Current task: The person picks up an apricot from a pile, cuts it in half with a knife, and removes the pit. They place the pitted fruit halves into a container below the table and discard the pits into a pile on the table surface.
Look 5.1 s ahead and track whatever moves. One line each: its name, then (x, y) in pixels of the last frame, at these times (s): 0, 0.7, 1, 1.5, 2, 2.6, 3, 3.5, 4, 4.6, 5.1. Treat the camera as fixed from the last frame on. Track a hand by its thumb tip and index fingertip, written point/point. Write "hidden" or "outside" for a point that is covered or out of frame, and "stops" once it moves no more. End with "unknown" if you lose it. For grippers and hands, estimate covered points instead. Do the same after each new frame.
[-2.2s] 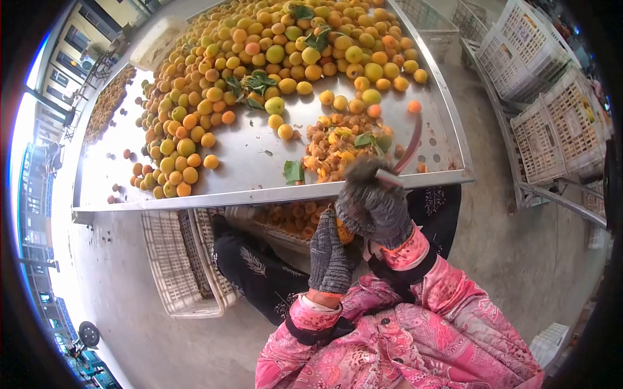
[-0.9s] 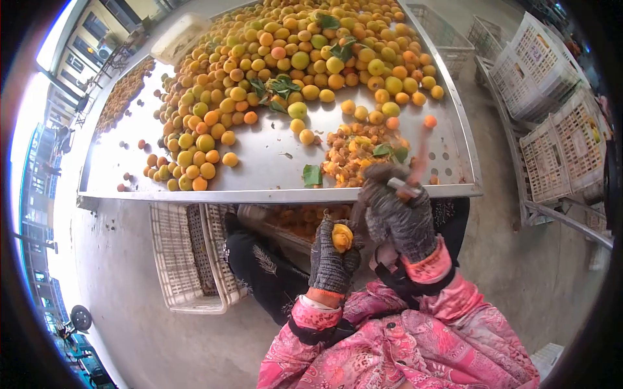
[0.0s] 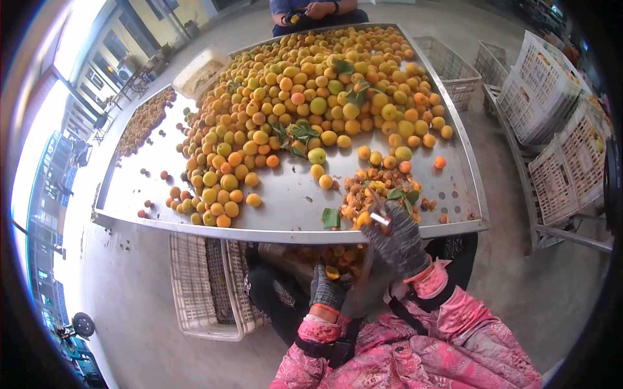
curved knife: (380, 214) (418, 188) (416, 197) (423, 190) (397, 188) (377, 214) (380, 212) (380, 223) (389, 224) (392, 240) (385, 224)
large orange apricot: (352, 127) (352, 127) (352, 126) (362, 128) (363, 174) (357, 203) (363, 210) (357, 210) (369, 216) (370, 223) (375, 214)
left hand: (323, 261)/(333, 257) (345, 153)/(347, 157) (360, 125)/(344, 119) (370, 125)/(361, 119) (368, 177)/(364, 155) (363, 210)/(360, 183) (373, 216)/(367, 191) (358, 215)/(359, 196) (376, 224)/(373, 208) (370, 231)/(363, 204) (377, 223)/(378, 210)
right hand: (368, 231)/(375, 216) (418, 205)/(420, 195) (414, 215)/(413, 207) (421, 206)/(418, 202) (396, 210)/(399, 192) (380, 240)/(379, 223) (388, 245)/(382, 221) (392, 253)/(384, 232) (391, 258)/(384, 233) (396, 260)/(385, 237) (389, 250)/(384, 228)

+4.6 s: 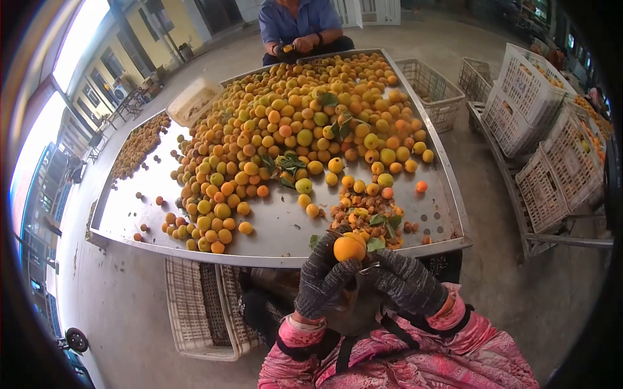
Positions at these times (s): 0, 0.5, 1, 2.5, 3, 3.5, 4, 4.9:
curved knife: (368, 263) (364, 248) (359, 255) (357, 249) (364, 248) (376, 241) (457, 200) (442, 232)
large orange apricot: (349, 248) (356, 239) (336, 242) (337, 272) (342, 270) (335, 259) (347, 249) (364, 258)
left hand: (347, 256)/(341, 232) (355, 248)/(356, 236) (339, 245)/(345, 239) (316, 290)/(310, 275) (348, 280)/(333, 254) (342, 267)/(331, 246) (328, 240)/(350, 237) (347, 252)/(360, 241)
right hand: (372, 281)/(362, 260) (368, 272)/(363, 252) (366, 287)/(360, 268) (345, 274)/(340, 258) (361, 265)/(349, 264) (361, 259)/(352, 255) (428, 201)/(425, 189) (401, 229)/(407, 219)

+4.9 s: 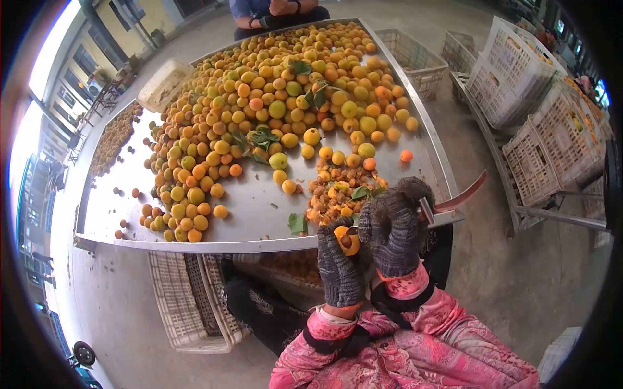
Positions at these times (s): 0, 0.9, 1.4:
curved knife: (436, 208) (397, 179) (418, 174)
large orange apricot: (347, 240) (358, 252) (341, 244)
left hand: (328, 233)/(342, 220) (362, 242)/(359, 231) (327, 232)/(338, 227)
right hand: (388, 206)/(394, 194) (368, 201)/(361, 192) (384, 185)/(379, 170)

